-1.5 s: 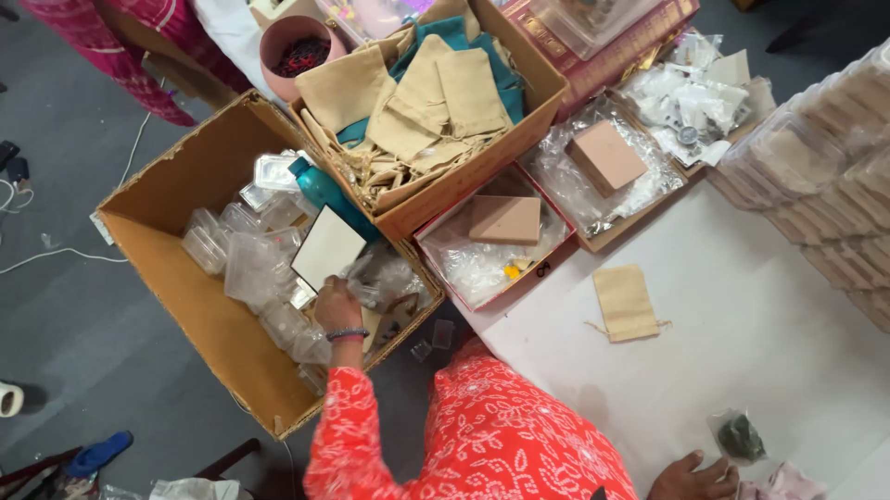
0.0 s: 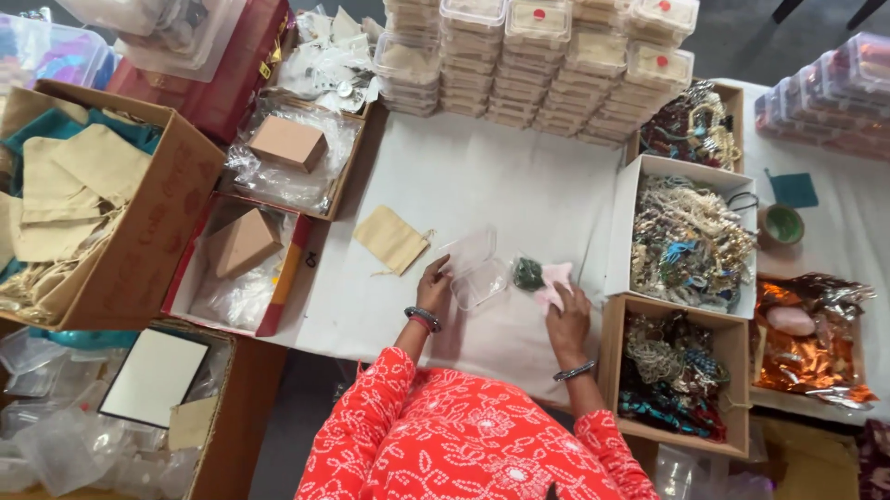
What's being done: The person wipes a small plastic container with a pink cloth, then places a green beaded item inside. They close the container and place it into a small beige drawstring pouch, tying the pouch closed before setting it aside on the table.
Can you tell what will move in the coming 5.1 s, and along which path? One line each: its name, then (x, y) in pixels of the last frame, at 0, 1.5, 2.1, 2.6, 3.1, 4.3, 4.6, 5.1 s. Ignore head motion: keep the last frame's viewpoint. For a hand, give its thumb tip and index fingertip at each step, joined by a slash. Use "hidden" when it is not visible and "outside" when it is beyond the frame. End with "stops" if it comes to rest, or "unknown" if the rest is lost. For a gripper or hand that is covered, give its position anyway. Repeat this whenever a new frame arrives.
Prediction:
small clear plastic hinged container: (476, 271) (458, 264) (458, 269) (447, 266) (447, 266) (475, 272) (463, 267) (444, 214)
pink cloth: (555, 283) (566, 303) (566, 303) (566, 303) (566, 303) (477, 293) (469, 276) (456, 251)
left hand: (450, 275)/(448, 255) (446, 285)/(447, 264) (457, 294)/(464, 287) (265, 283)/(267, 282) (203, 309)/(191, 305) (461, 276)/(454, 260) (462, 254)/(468, 260) (444, 226)/(455, 219)
right hand: (553, 305)/(555, 282) (478, 288)/(480, 284) (464, 289)/(464, 284) (485, 285)/(485, 279) (496, 296)/(496, 291) (483, 301)/(482, 281) (464, 289)/(463, 274) (458, 259)/(462, 242)

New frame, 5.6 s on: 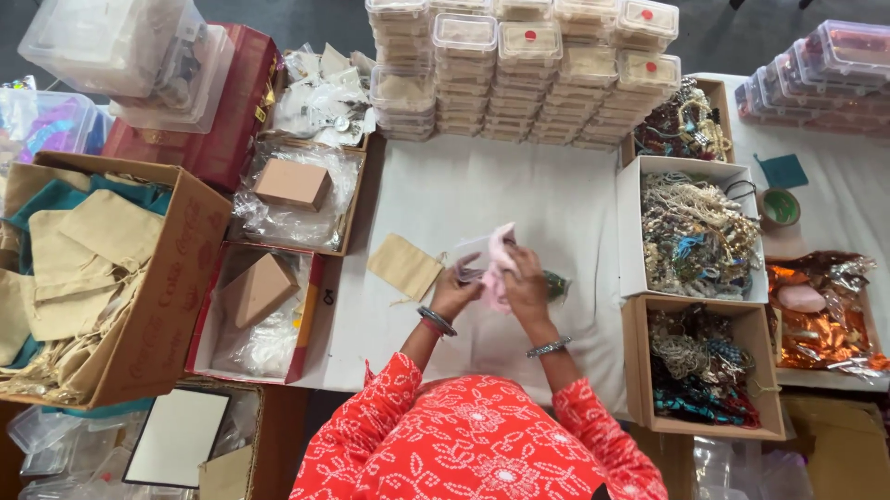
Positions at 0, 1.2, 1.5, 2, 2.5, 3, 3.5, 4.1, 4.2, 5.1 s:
small clear plastic hinged container: (473, 260) (472, 263) (482, 266) (462, 248) (485, 256) (479, 252) (486, 261) (455, 252) (448, 253) (484, 253)
pink cloth: (498, 268) (481, 281) (488, 280) (497, 287) (478, 277) (468, 328) (481, 335) (473, 293) (472, 319) (492, 284)
left hand: (482, 283)/(479, 256) (470, 285)/(474, 266) (473, 288)/(478, 275) (453, 258)/(460, 249) (471, 268)/(475, 261) (466, 261)/(470, 248) (474, 268)/(476, 258) (435, 258)/(447, 253) (425, 257)/(439, 254) (466, 257)/(465, 248)
right hand: (510, 268)/(508, 248) (489, 283)/(481, 260) (504, 277)/(499, 258) (511, 286)/(503, 266) (478, 288)/(481, 269) (465, 302)/(452, 277) (467, 311)/(467, 294) (476, 307)/(474, 284) (477, 316)/(472, 300) (522, 271)/(506, 262)

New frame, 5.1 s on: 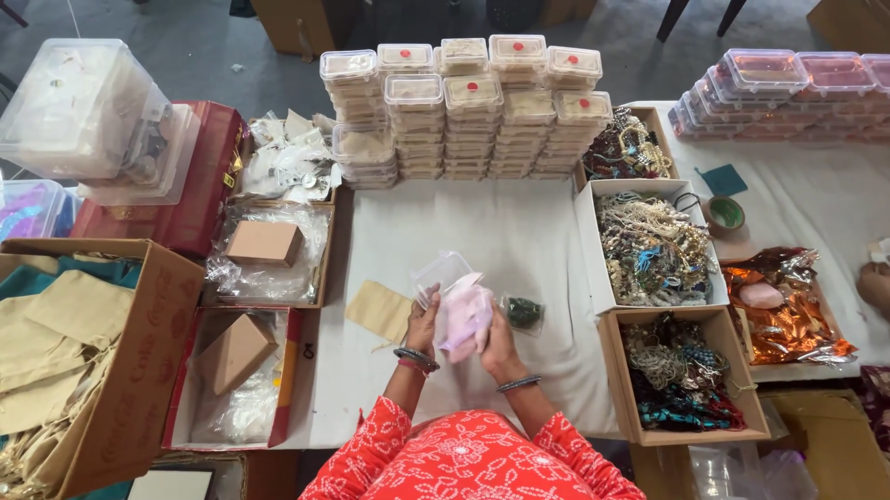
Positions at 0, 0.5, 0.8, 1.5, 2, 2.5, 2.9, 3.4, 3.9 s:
small clear plastic hinged container: (449, 287) (437, 306) (447, 329) (444, 299) (420, 294) (457, 306) (451, 299) (445, 310) (459, 302)
pink cloth: (466, 317) (468, 309) (459, 301) (457, 298) (459, 341) (462, 330) (469, 318) (478, 310) (441, 325)
left hand: (437, 294)/(436, 285) (425, 308)/(427, 307) (441, 311)/(448, 313) (441, 303)/(450, 296) (399, 294)/(398, 298) (439, 299)/(447, 289) (426, 294)/(435, 297) (427, 307)/(430, 310) (448, 316)/(456, 318)
right hand: (492, 300)/(477, 294) (481, 309)/(486, 292) (463, 330)/(455, 309) (459, 314)/(464, 287) (477, 333)/(469, 329) (468, 330)/(464, 317) (483, 315)/(477, 303) (472, 320)/(482, 299) (457, 352)/(439, 339)

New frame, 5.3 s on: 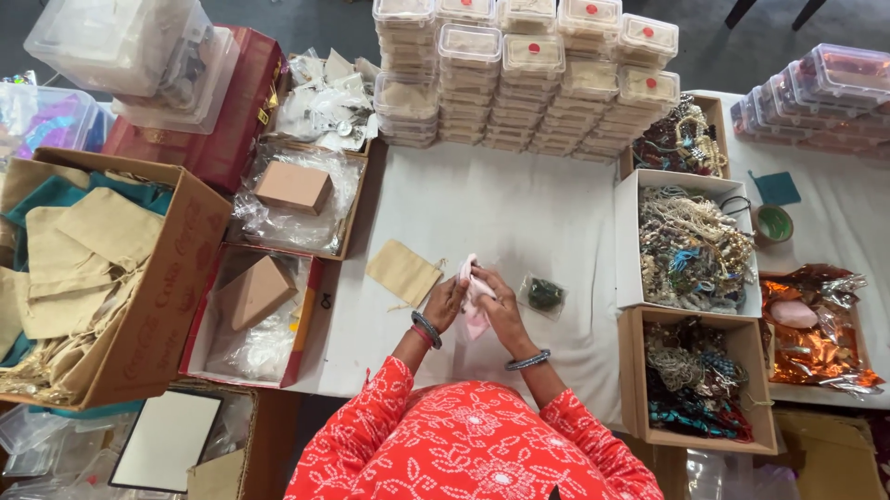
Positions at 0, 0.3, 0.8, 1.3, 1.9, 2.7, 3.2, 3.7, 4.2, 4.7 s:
small clear plastic hinged container: (463, 282) (473, 280) (480, 282) (470, 300) (468, 302) (482, 304) (478, 309) (475, 300) (477, 294) (484, 301)
pink cloth: (474, 299) (471, 299) (492, 316) (503, 297) (482, 288) (508, 305) (499, 312) (497, 321) (476, 358) (591, 311)
left hand: (466, 278)/(472, 279) (456, 274)/(468, 284) (472, 281)/(474, 272) (448, 318)/(462, 283) (455, 318)/(449, 289) (471, 318)/(464, 295) (465, 323)/(460, 299) (461, 304)/(456, 292) (457, 294)/(452, 283) (461, 290)/(464, 294)
right hand: (479, 300)/(471, 270) (480, 313)/(464, 300) (503, 306)/(494, 294) (506, 302)/(501, 288) (478, 311)/(475, 287) (515, 311)/(514, 290) (507, 308)/(505, 290) (504, 316)/(511, 299) (490, 357)/(479, 344) (526, 326)/(541, 294)

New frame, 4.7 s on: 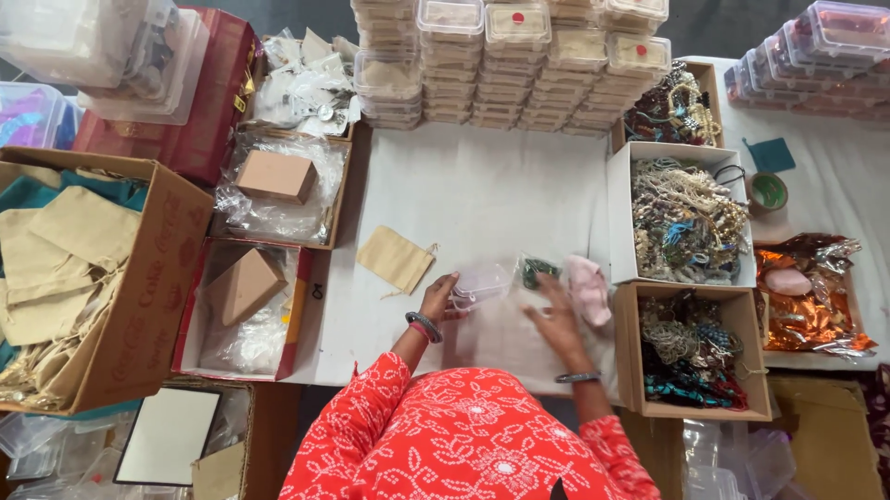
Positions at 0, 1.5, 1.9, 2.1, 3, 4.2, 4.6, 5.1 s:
small clear plastic hinged container: (480, 283) (488, 259) stops
pink cloth: (588, 290) (596, 315) (588, 317) stops
green beads in clear packet: (538, 272) (538, 272) (543, 275) (542, 276) (511, 265) (470, 274) stops
left hand: (456, 273)/(460, 277) (473, 288)/(456, 253) (468, 290)/(456, 255) (468, 290)/(458, 255) (468, 290)/(458, 256) (466, 292)/(459, 257) (466, 290)/(464, 263) (466, 293)/(470, 261)
right hand: (522, 307)/(537, 275) (588, 336)/(594, 327) (559, 284)/(559, 268) (550, 278)/(552, 253) (517, 274)/(522, 263) (490, 280)/(477, 259) (491, 285)/(479, 265) (482, 284)/(484, 266)

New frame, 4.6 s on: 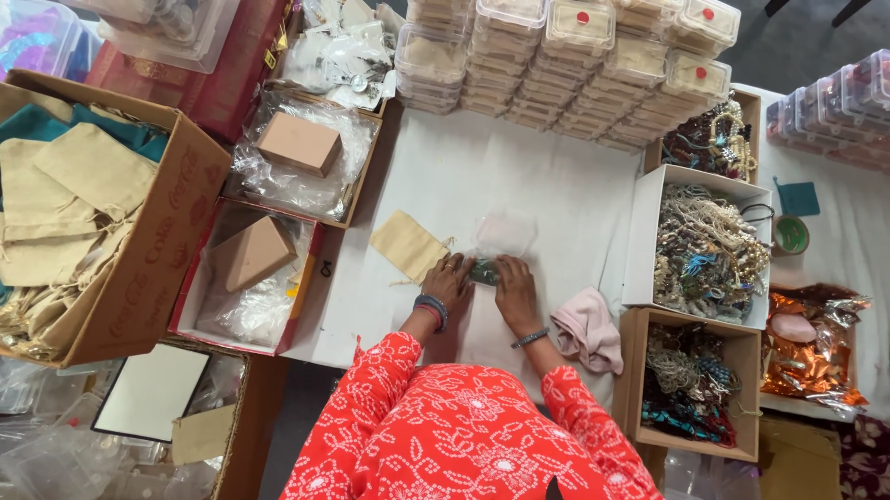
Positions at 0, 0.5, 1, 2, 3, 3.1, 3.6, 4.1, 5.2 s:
small clear plastic hinged container: (499, 251) (501, 248) (503, 250) (496, 253) (485, 269) (487, 270) (485, 272) (488, 277) (491, 284)
left hand: (471, 284)/(473, 255) (472, 287)/(481, 255) (489, 301)/(489, 269) (486, 305)/(489, 272) (464, 267)/(453, 260) (467, 269)/(456, 261) (464, 271)/(459, 273) (465, 279)/(457, 276) (474, 303)/(478, 280)
right hand: (499, 282)/(491, 261) (489, 280)/(494, 262) (502, 290)/(501, 266) (500, 282)/(503, 265) (504, 283)/(507, 272) (503, 284)/(506, 273) (501, 286)/(513, 263) (505, 289)/(518, 268) (509, 291)/(516, 276)

